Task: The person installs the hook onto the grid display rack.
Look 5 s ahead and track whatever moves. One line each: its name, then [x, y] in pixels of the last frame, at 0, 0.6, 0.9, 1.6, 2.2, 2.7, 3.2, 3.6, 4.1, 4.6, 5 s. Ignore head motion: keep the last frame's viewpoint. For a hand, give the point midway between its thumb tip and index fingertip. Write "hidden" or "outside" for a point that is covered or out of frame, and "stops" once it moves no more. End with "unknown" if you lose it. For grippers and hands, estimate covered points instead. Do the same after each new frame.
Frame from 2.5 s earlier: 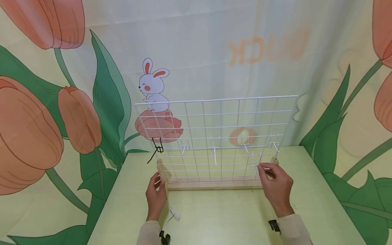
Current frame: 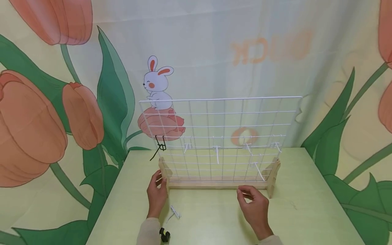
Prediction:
right hand: [235, 184] [217, 188] [208, 189] [194, 192] [186, 196] [180, 201] [178, 206] [178, 207] [179, 206] [178, 206] [181, 203]

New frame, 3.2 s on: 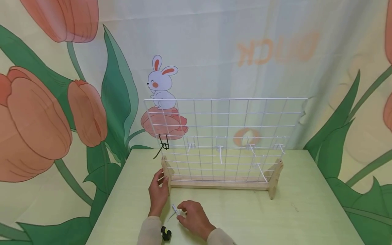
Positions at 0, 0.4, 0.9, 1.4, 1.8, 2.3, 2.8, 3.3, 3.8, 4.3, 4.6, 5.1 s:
right hand: [179, 205] [180, 206] [180, 205] [180, 205] [183, 203] [184, 199] [183, 196] [182, 198] [181, 205] [182, 204] stops

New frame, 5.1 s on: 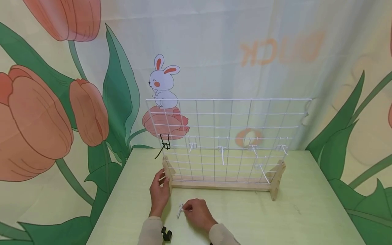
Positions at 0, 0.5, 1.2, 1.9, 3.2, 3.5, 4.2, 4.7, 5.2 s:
white wire hook: [181, 210] [184, 210] [192, 203] [191, 195] [219, 178] [224, 173] [234, 162] [235, 161] [235, 166]
right hand: [185, 203] [188, 201] [191, 195] [192, 190] [217, 171] [223, 168] [230, 159] [231, 160] [230, 163]

